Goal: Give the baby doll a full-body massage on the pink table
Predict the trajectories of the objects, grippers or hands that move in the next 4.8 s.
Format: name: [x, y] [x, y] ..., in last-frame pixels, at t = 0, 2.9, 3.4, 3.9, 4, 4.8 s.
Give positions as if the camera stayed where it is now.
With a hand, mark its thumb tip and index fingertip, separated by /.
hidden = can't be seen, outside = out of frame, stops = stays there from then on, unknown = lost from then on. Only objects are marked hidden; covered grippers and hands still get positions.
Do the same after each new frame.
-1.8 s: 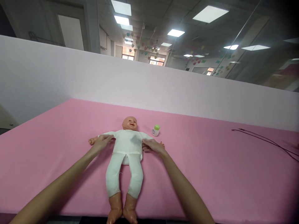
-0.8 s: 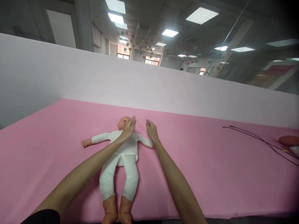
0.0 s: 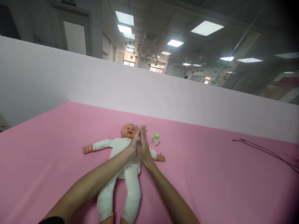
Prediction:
left hand: [139, 125]/[149, 126] [129, 126]/[127, 127] [131, 136]/[130, 127] [129, 136]/[128, 129] [129, 138]/[129, 130] [129, 134]/[127, 131]
right hand: [138, 135]/[142, 125] [133, 127]/[131, 129] [129, 136]/[130, 126] [131, 139]/[133, 126] [131, 139]/[132, 126] [135, 131]/[133, 127]

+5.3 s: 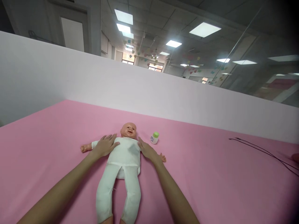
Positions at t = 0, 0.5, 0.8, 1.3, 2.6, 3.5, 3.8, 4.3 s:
left hand: [118, 142]/[118, 137] [94, 149]/[89, 146] [97, 136]/[94, 134] [115, 150]/[119, 149] [106, 140]/[104, 137] [109, 144]/[108, 140] [98, 135]/[96, 135] [113, 152]/[118, 149]
right hand: [138, 141]/[138, 137] [158, 161]/[160, 159] [159, 147]/[162, 143] [137, 155]/[135, 148] [151, 146]/[152, 142] [148, 148]/[147, 143] [159, 143]/[158, 141] [137, 157]/[134, 152]

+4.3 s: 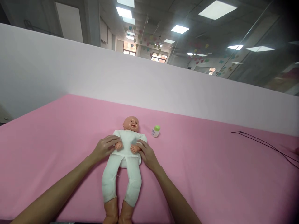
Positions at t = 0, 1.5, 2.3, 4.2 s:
left hand: [117, 144]/[121, 141] [114, 139]/[115, 134] [111, 134]/[109, 131] [98, 130]/[94, 131]
right hand: [139, 148]/[136, 144] [143, 145]/[142, 139] [154, 138]/[153, 134] [161, 139]/[163, 142]

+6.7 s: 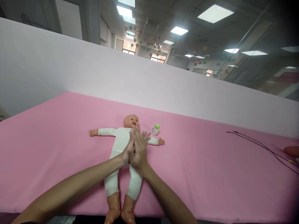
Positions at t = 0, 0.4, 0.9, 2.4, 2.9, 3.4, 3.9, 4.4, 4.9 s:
right hand: [128, 148]/[131, 128] [134, 138]/[138, 130] [144, 140]/[148, 135] [147, 138]/[151, 132] [140, 124]/[140, 129] [145, 153]/[143, 146] [140, 124]/[140, 130] [145, 149]/[143, 143] [142, 125]/[141, 128]

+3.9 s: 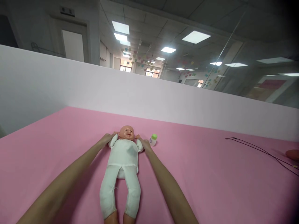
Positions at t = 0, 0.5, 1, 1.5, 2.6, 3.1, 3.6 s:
left hand: [121, 133]/[116, 138] [103, 160]/[107, 156] [116, 132]/[111, 139] [107, 152]/[107, 148] [106, 157]/[108, 155] [114, 135]/[113, 140] [107, 151]/[109, 148]
right hand: [137, 135]/[137, 141] [142, 161]/[140, 155] [139, 136]/[138, 139] [143, 152]/[142, 149] [142, 158]/[140, 152] [140, 140]/[141, 136] [141, 152]/[141, 145]

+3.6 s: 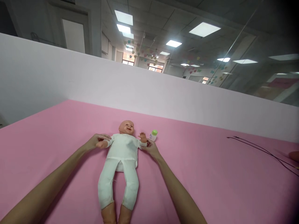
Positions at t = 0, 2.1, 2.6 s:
left hand: [107, 145]/[109, 142] [147, 123]/[152, 129] [140, 129]/[150, 130]
right hand: [141, 147]/[141, 140] [153, 137]/[154, 130] [137, 138]/[142, 127]

